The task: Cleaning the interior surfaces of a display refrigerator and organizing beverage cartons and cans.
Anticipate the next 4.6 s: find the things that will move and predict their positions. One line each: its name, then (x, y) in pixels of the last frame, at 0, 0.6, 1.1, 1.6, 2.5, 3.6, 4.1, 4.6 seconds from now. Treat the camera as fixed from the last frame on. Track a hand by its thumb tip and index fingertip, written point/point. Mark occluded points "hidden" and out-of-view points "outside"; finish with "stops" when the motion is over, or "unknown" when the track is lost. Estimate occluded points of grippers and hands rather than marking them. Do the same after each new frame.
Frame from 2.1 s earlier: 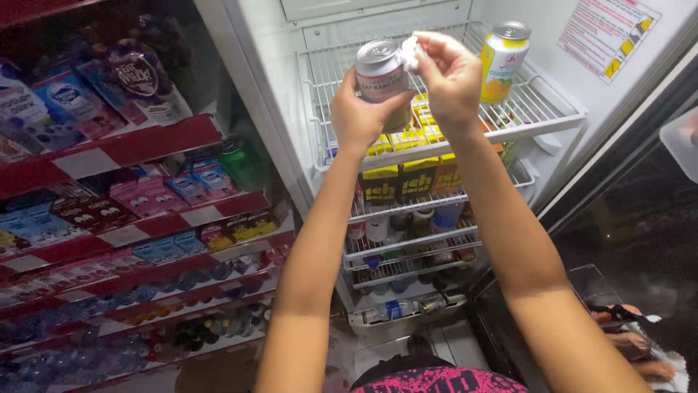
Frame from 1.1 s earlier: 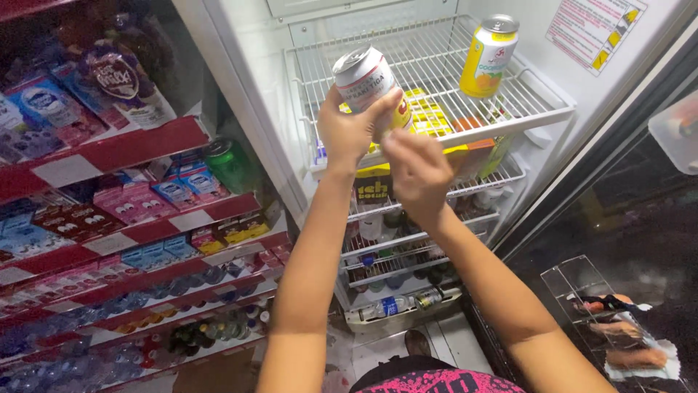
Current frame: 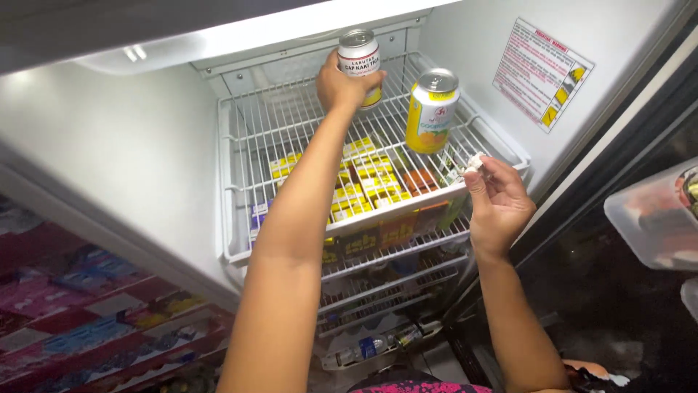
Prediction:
white Cap Kaki Tiga drink can: (360, 67) (374, 61) (340, 87) stops
crumpled white tissue: (474, 164) (476, 143) (339, 90) hidden hidden (205, 87) (189, 91) (172, 143)
left hand: (380, 77)/(349, 54) (389, 78)/(361, 56) (350, 98)/(318, 69) (294, 181)/(283, 159) (315, 190)/(302, 183) (295, 194)/(286, 191) (228, 255)/(215, 255) (140, 279)/(81, 247)
right hand: (467, 178)/(484, 162) (476, 153)/(485, 135) (342, 106)/(342, 76) (206, 70)/(191, 60) (209, 74)/(212, 75) (201, 93)/(204, 86) (188, 93)/(189, 93) (168, 145)/(170, 138)

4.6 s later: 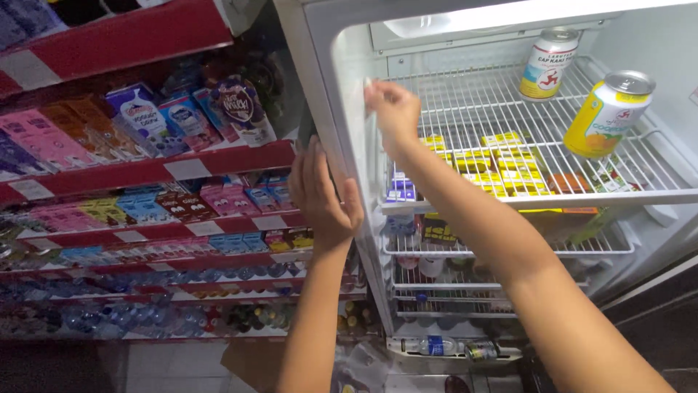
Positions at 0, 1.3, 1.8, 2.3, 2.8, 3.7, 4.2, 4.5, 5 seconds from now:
white Cap Kaki Tiga drink can: (548, 64) (548, 64) (548, 64) (548, 64) (548, 64) (528, 67) (537, 61) stops
yellow and white Coolopia drink can: (607, 115) (607, 115) (593, 99) (550, 75) (559, 78) (561, 86) stops
left hand: (351, 181)/(323, 146) (460, 125)/(459, 126) (478, 137)/(466, 148) (474, 143)/(468, 145) (474, 144)/(470, 146) (469, 146)/(466, 148) (471, 145)/(468, 149) (499, 147)/(457, 105) (476, 143)/(464, 93)
right hand: (367, 93)/(368, 88) (618, 97)/(673, 63) (587, 102)/(619, 75) (545, 77)/(572, 48) (551, 78)/(595, 49) (528, 54)/(557, 40) (534, 50)/(568, 33) (507, 64)/(518, 46) (469, 147)/(463, 149)

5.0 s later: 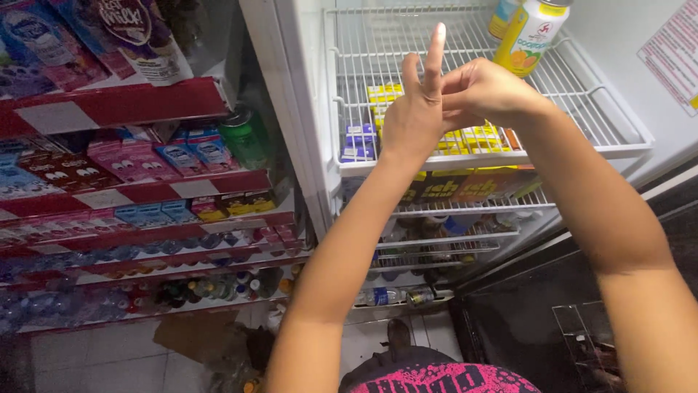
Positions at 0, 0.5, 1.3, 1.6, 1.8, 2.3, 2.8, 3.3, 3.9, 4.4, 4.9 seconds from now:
crumpled white tissue: hidden (358, 37) (339, 24) (368, 22) (387, 32) (342, 74) (377, 137) (327, 141) (343, 118) (323, 61) (490, 16)
left hand: (438, 98)/(436, 36) (441, 139)/(387, 121) (442, 142)/(392, 122) (439, 147)/(399, 121) (397, 174)/(390, 155) (339, 195)/(302, 168) (331, 204)/(301, 174) (321, 207)/(295, 180) (314, 216)/(299, 189) (338, 202)/(325, 175) (454, 151)/(461, 113)
right hand: (435, 103)/(428, 105) (360, 37)/(361, 29) (342, 28)/(337, 24) (372, 19)/(371, 12) (392, 32)/(382, 26) (341, 81)/(343, 75) (375, 142)/(372, 128) (334, 137)/(328, 137) (347, 102)/(345, 111) (347, 61)/(323, 44) outside

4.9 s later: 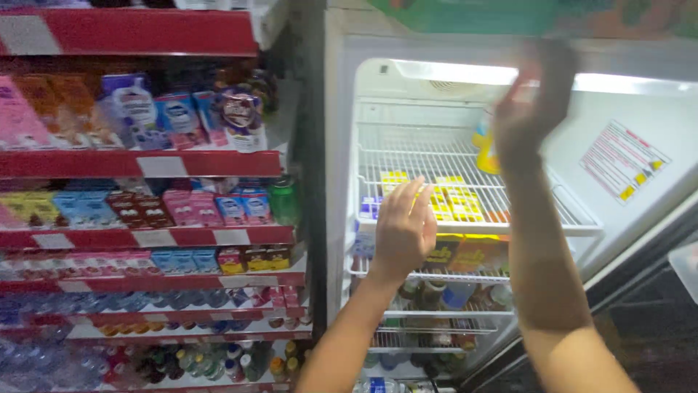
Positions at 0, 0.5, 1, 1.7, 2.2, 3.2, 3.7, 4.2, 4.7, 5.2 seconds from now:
crumpled white tissue: (435, 132) (546, 111) (678, 85) outside outside (558, 253) (588, 205) (629, 214) (634, 219) (639, 223)
left hand: (427, 215)/(428, 187) (449, 214)/(453, 194) (468, 219)/(456, 194) (480, 210)/(474, 189) (481, 213)/(476, 196) (549, 261)/(565, 239) (588, 211)/(590, 200) (625, 226)/(629, 217) (633, 219)/(645, 204) (635, 229)/(642, 219)
right hand: (518, 70)/(518, 57) (515, 65)/(519, 62) (672, 96)/(689, 86) outside outside (565, 257)/(561, 258) (587, 270)/(578, 265) (606, 311)/(602, 305) (597, 320)/(593, 315) (593, 323)/(589, 318)

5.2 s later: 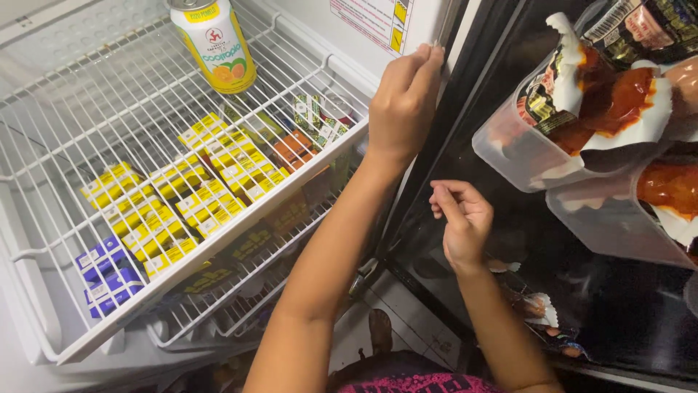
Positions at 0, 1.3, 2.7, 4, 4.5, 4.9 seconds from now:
crumpled white tissue: (436, 48) (397, 139) (394, 124) (166, 358) (129, 364) (170, 354)
left hand: (435, 59)/(437, 43) (399, 147)/(394, 140) (396, 131)/(396, 128) (209, 383)/(183, 380) outside outside
right hand: (440, 190)/(436, 184) (438, 222)/(436, 218) (439, 223)/(437, 219) (168, 364)/(169, 337) (131, 379)/(131, 376) (169, 362)/(173, 361)

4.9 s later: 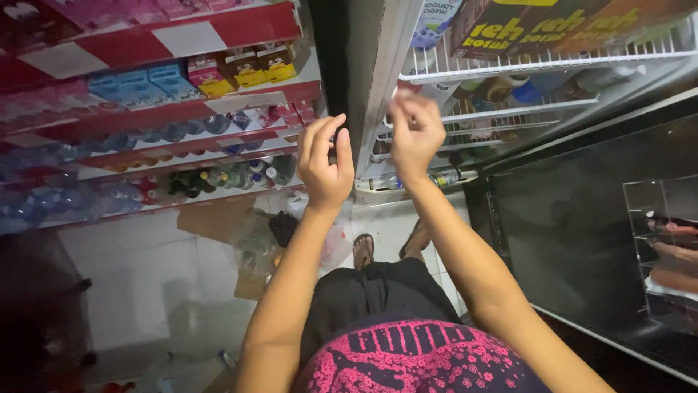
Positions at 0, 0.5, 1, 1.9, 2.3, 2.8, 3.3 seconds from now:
crumpled white tissue: (395, 95) (393, 129) (427, 115) outside hidden (581, 164) (686, 257)
left hand: (345, 129)/(347, 114) (395, 144)/(388, 115) (423, 126)/(426, 104) (563, 85)/(587, 6) (536, 87)/(559, 35) (572, 156)/(581, 145) (688, 267)/(689, 255)
right hand: (386, 102)/(393, 102) (399, 126)/(405, 120) (433, 119)/(439, 101) unknown

